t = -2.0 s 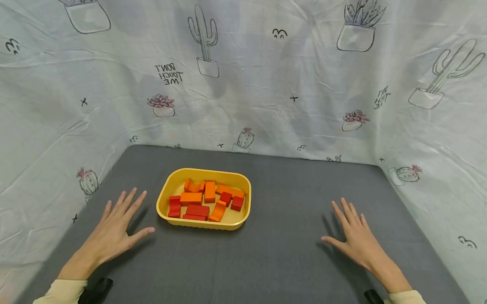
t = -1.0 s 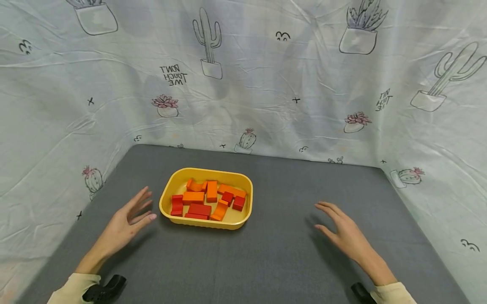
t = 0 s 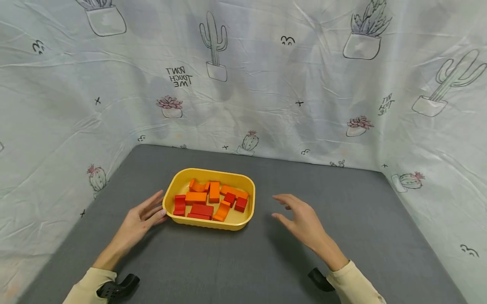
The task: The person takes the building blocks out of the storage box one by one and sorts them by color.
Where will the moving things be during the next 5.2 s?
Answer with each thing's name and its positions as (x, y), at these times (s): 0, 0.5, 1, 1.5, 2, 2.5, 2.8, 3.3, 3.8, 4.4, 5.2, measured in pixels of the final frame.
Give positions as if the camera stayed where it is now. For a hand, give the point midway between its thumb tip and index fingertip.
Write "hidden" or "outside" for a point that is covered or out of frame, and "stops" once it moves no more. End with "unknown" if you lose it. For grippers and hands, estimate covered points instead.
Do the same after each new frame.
small red cube: (241, 204) (241, 204) (241, 204) (240, 202) (237, 202) (235, 197) (240, 193) (262, 181) (264, 189) stops
right hand: (270, 209) (243, 203) (234, 202) (236, 204) (237, 207) (229, 199) (237, 195) (261, 183) (263, 190) (265, 186) (225, 191)

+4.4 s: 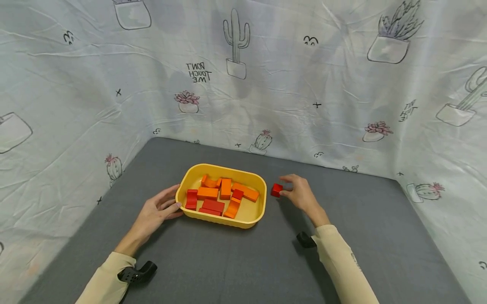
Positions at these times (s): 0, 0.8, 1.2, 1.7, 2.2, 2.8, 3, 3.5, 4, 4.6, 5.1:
small red cube: (237, 195) (237, 195) (237, 195) (239, 194) (262, 180) (291, 183) (290, 189) stops
right hand: (277, 187) (237, 189) (235, 196) (234, 197) (260, 183) (290, 184) (289, 191) (289, 194) (289, 183) (241, 188) (215, 207)

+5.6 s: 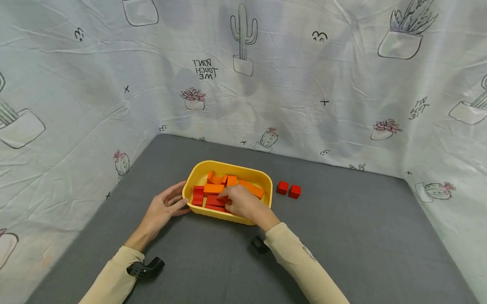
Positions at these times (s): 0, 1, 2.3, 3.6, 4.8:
thick red rectangular block: (218, 201) (236, 189) (316, 185) (314, 195) (314, 195)
right hand: (218, 205) (238, 191) (322, 189) (301, 188) (213, 207)

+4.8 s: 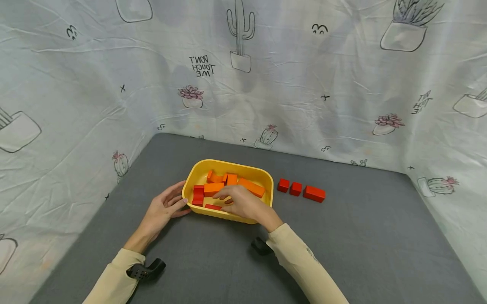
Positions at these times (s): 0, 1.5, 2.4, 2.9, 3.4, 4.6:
flat red rectangular block: (215, 207) (232, 191) (289, 183) (332, 192) (340, 199) (337, 203)
right hand: (213, 207) (231, 193) (293, 181) (338, 190) (345, 197) (344, 194)

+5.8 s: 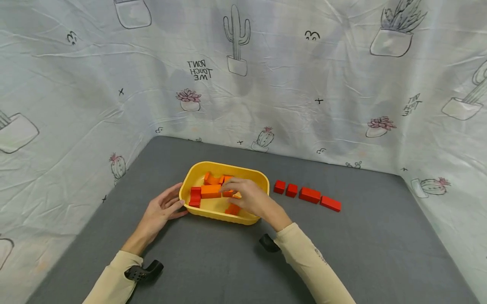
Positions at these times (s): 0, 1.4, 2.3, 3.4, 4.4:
red arch block: (196, 197) (194, 192) (236, 181) (320, 191) (354, 210)
right hand: (221, 199) (187, 184) (239, 174) (331, 189) (364, 212)

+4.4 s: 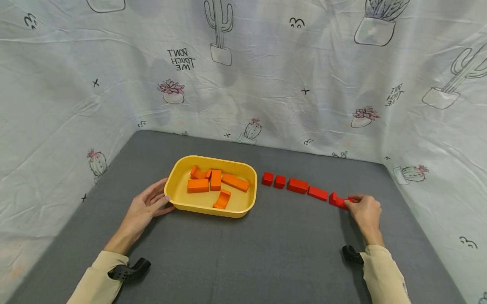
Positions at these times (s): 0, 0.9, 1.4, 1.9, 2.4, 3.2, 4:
orange arch block: (222, 199) (222, 199) (222, 199) (222, 199) (222, 201) (239, 182) (272, 194)
right hand: (349, 202) (348, 186) (283, 180) (232, 196) (221, 198) (240, 186) (272, 198)

